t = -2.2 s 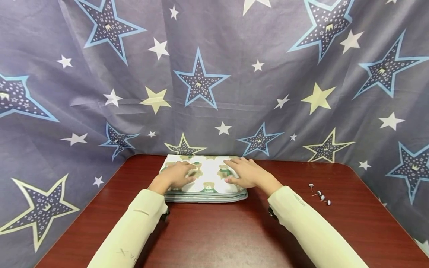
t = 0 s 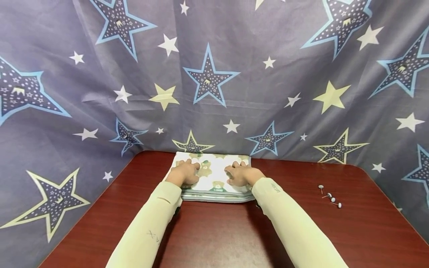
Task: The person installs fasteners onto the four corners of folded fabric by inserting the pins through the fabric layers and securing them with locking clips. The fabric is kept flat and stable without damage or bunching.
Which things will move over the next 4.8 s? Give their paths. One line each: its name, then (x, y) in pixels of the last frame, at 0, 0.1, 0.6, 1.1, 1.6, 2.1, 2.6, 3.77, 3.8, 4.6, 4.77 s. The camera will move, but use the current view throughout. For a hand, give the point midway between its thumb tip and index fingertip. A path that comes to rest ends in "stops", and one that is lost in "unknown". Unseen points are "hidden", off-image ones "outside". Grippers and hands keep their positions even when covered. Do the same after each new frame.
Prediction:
folded bear-print fabric: (210, 176) (211, 177) (220, 178) (228, 179) (237, 180) (241, 181) (241, 182) (243, 187) stops
left hand: (193, 173) (194, 174) (201, 175) (210, 176) (217, 176) (221, 177) (223, 178) (226, 182) (227, 182) (257, 200) (258, 203)
right hand: (220, 175) (221, 176) (231, 177) (240, 177) (248, 178) (254, 180) (257, 181) (262, 187) (262, 187) (281, 182) (287, 182)

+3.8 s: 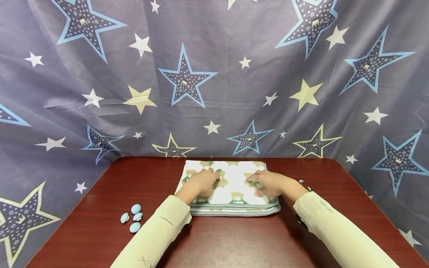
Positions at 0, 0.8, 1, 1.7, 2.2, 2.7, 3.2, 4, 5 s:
white-headed fastener pin: (301, 182) (301, 182) (301, 182) (301, 182) (299, 181) (299, 179) (296, 177) (274, 168) (249, 176)
left hand: (210, 184) (240, 200) (242, 202) (243, 200) (243, 195) (242, 190) (241, 189) (239, 183) (236, 177)
right hand: (245, 186) (262, 180) (269, 180) (293, 176) (290, 179) (293, 182) (288, 175) (266, 169) (244, 179)

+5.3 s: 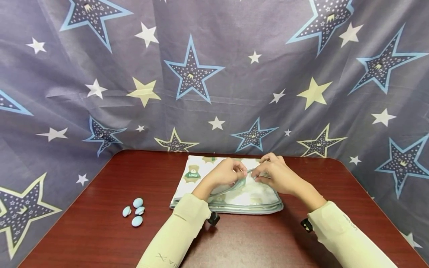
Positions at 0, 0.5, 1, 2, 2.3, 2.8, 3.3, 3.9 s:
right hand: (248, 179) (248, 182) (244, 176) (243, 171) (242, 168) (243, 170) stops

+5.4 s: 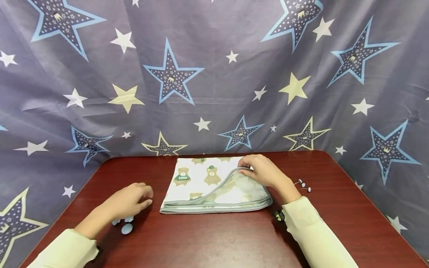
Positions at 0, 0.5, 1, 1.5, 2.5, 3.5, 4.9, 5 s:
light blue locking clip: (126, 209) (126, 209) (126, 212) (131, 206) (146, 195) (150, 179) (198, 161) (201, 161)
light blue locking clip: (116, 221) (117, 220) (118, 218) (125, 212) hidden (135, 203) stops
light blue locking clip: (129, 219) (129, 219) (130, 216) (134, 209) hidden hidden (139, 193) (139, 193)
light blue locking clip: (127, 229) (127, 229) (130, 224) (133, 215) hidden (146, 204) stops
left hand: (148, 199) (131, 211) (130, 219) (134, 213) (148, 196) (149, 178) (195, 161) (198, 160)

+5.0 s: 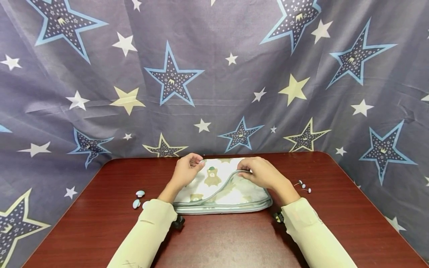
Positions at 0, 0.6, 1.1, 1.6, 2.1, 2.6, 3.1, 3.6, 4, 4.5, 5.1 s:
light blue locking clip: (202, 162) (217, 164) (227, 163) (232, 163) (233, 165) (234, 165) (235, 166) (235, 168) (236, 168) hidden hidden
left hand: (198, 161) (213, 160) (221, 161) (225, 162) (227, 164) (228, 164) (229, 165) (228, 168) (227, 169) (229, 170) (220, 159)
right hand: (233, 173) (233, 174) (232, 174) (232, 174) (232, 173) (232, 172) (233, 171) (233, 173) (235, 171) (236, 171) (242, 169)

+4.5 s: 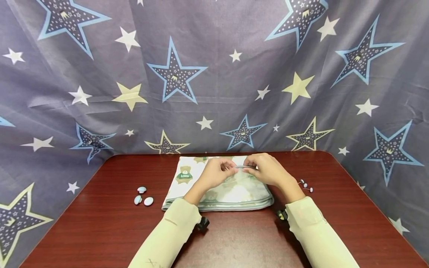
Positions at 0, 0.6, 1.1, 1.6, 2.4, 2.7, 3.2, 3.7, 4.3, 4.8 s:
white-headed fastener pin: (302, 181) (302, 181) (302, 181) (302, 181) (302, 181) (302, 181) (298, 183) (294, 176) (283, 170) (273, 167)
left hand: (231, 168) (222, 157) (210, 152) (195, 157) (193, 166) (194, 165) (216, 168) (233, 186) (232, 205) (232, 201)
right hand: (238, 169) (244, 167) (261, 172) (277, 177) (295, 180) (293, 181) (292, 182) (290, 177) (277, 171) (266, 168)

